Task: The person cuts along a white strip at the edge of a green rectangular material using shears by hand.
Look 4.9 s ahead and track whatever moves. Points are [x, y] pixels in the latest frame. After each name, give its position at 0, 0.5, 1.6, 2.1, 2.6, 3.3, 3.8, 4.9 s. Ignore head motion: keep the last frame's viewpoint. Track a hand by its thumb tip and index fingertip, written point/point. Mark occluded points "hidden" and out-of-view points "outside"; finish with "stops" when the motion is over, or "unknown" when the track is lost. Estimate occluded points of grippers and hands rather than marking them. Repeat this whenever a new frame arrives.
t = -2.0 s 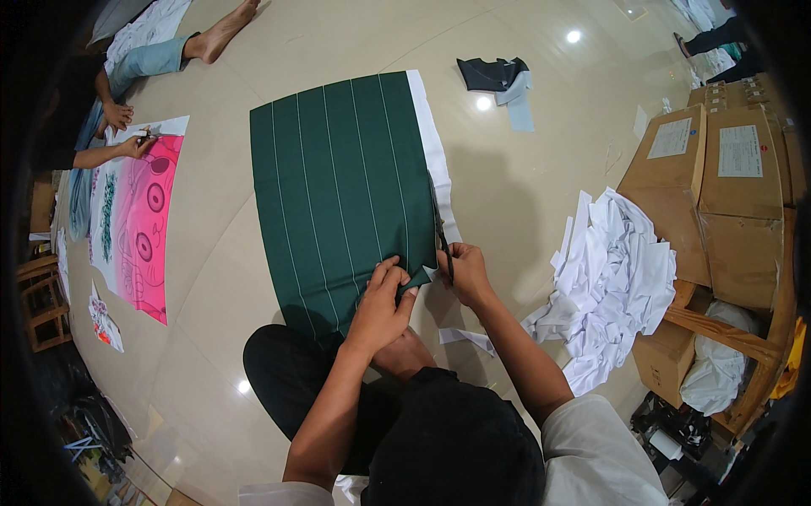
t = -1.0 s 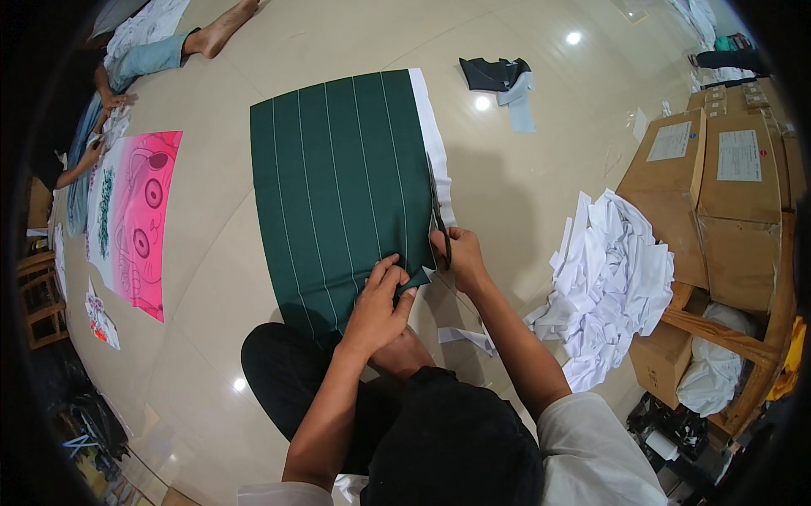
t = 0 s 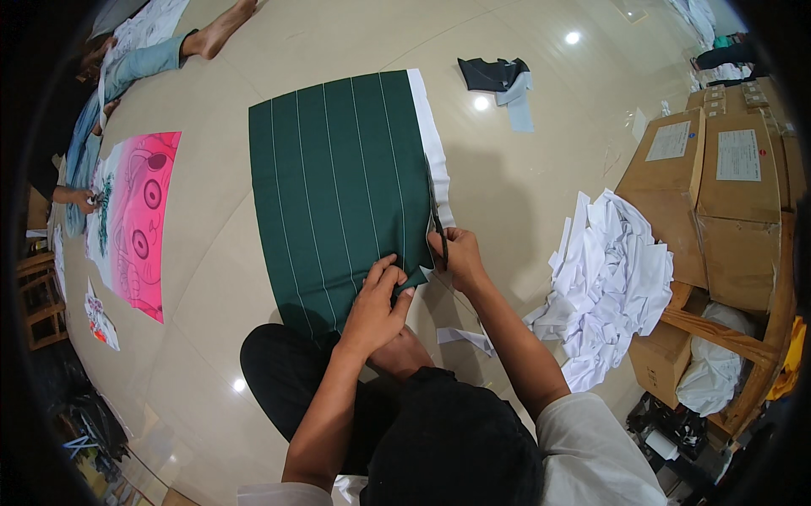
black-handled shears: [436, 213] [436, 216] [434, 204] [433, 192] [433, 191] [430, 176] stops
right hand: [429, 236]/[437, 245] [431, 238]/[439, 247] [429, 228]/[438, 236] [425, 213]/[435, 225] [424, 213]/[434, 222] [422, 200]/[435, 210] [423, 201]/[435, 211] [420, 195]/[432, 203]

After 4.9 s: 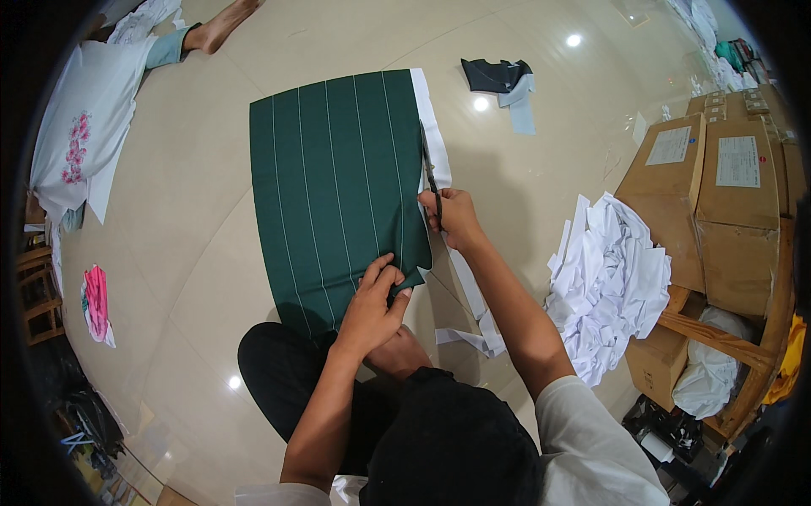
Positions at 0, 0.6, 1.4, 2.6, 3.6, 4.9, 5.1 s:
black-handled shears: [431, 173] [429, 163] [427, 156] [426, 147] [426, 139] [424, 131] [424, 126]
right hand: [421, 195]/[433, 203] [418, 185]/[431, 194] [416, 177]/[429, 187] [414, 168]/[425, 176] [414, 161]/[425, 169] [414, 154]/[425, 162] [413, 148]/[424, 156]

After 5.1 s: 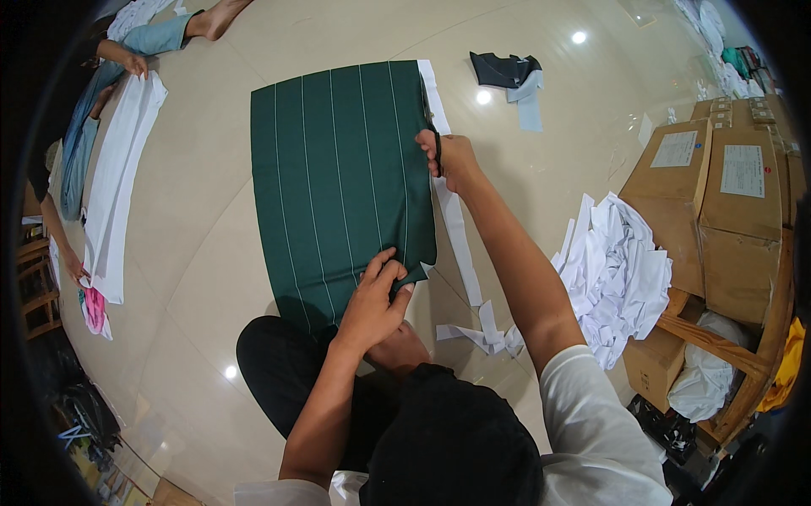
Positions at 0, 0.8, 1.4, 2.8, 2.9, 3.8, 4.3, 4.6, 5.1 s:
black-handled shears: [431, 119] [429, 115] [430, 110] [430, 105] [431, 106] [430, 107] [430, 103] stops
left hand: [409, 288]/[402, 277] [452, 298]/[467, 266] [453, 311]/[465, 282] [457, 319]/[467, 290] [457, 320]/[467, 290] [456, 323]/[467, 291] [455, 329]/[469, 298] stops
right hand: [419, 140]/[430, 150] [418, 137]/[428, 146] [416, 131]/[427, 139] [418, 125]/[428, 133] [418, 126]/[428, 134] [418, 128]/[429, 135] [420, 121]/[432, 131] stops

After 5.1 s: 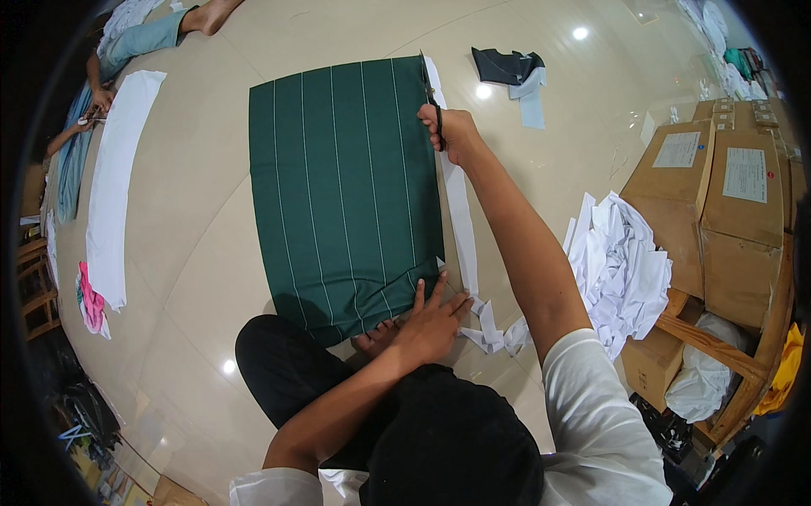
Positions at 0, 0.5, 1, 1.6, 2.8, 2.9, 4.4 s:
black-handled shears: [431, 95] [430, 95] [429, 94] [435, 95] [530, 311] [523, 310] [565, 322]
green striped fabric panel: [342, 185] [343, 185] [343, 185] [345, 185] [347, 184] [347, 184] [339, 120]
long white edge strip: [457, 200] [457, 200] [457, 200] [457, 200] [516, 330] [511, 333] [506, 345]
left hand: [455, 327]/[468, 299] [455, 329]/[469, 299] [455, 330]/[470, 299] [457, 330]/[472, 300] [385, 211]/[358, 157] [384, 207]/[357, 154] [442, 222]/[437, 218]
right hand: [419, 114]/[430, 123] [417, 114]/[428, 122] [417, 115]/[428, 122] [427, 120]/[439, 129] [525, 331]/[534, 327] [518, 330]/[528, 327] [466, 321]/[478, 304]

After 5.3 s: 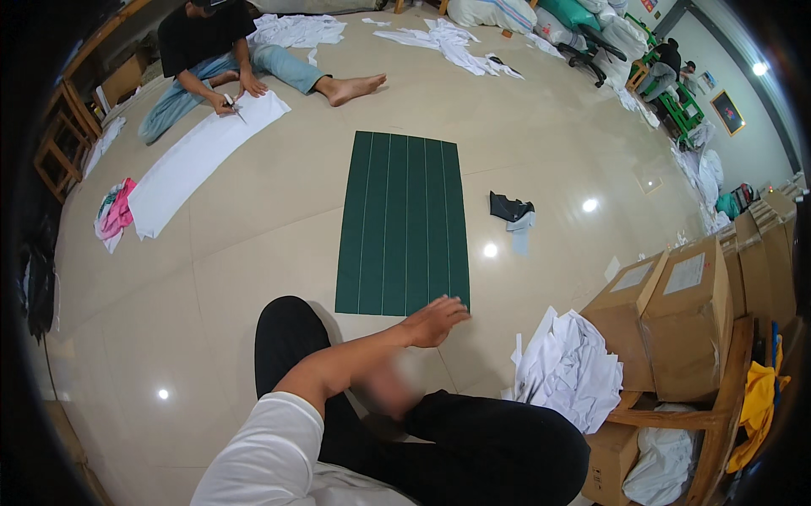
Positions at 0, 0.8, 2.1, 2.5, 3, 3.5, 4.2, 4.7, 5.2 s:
black-handled shears: hidden [423, 365] [405, 336] [405, 336] [406, 337] [405, 337] [406, 339] [406, 329] [406, 323]
left hand: [449, 328]/[470, 314] [382, 322]/[368, 313] [400, 315]/[397, 326] stops
right hand: [358, 371]/[353, 357] [381, 382]/[388, 382] [397, 356]/[400, 373] [397, 358]/[403, 375] [397, 360]/[402, 376] [398, 362]/[403, 375] [399, 365]/[404, 379] [398, 354]/[402, 367] [397, 346]/[401, 357]

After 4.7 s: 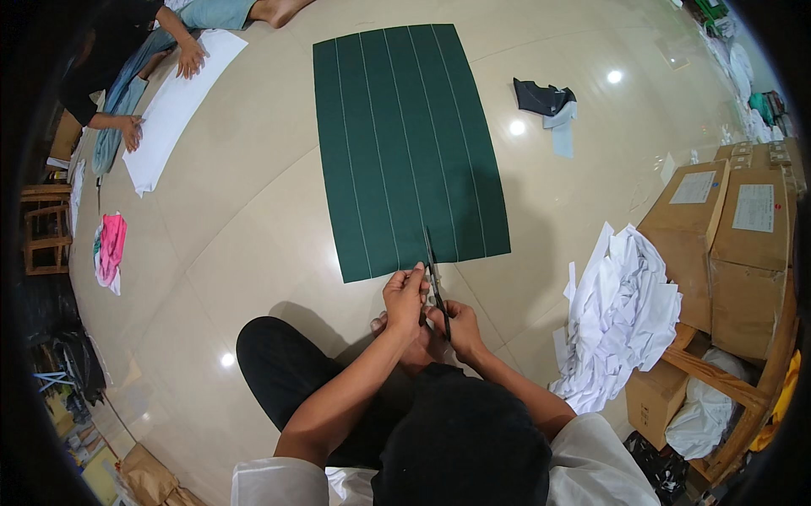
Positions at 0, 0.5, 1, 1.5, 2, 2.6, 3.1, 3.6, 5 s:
black-handled shears: [435, 275] [433, 269] [434, 269] [434, 270] [434, 269] [430, 260] [430, 256] stops
right hand: [429, 310]/[437, 322] [427, 302]/[433, 311] [428, 302]/[437, 314] [428, 304]/[439, 316] [428, 304]/[438, 316] [424, 292]/[433, 303] [425, 288]/[431, 297] [426, 285]/[433, 296] [426, 280]/[433, 291]

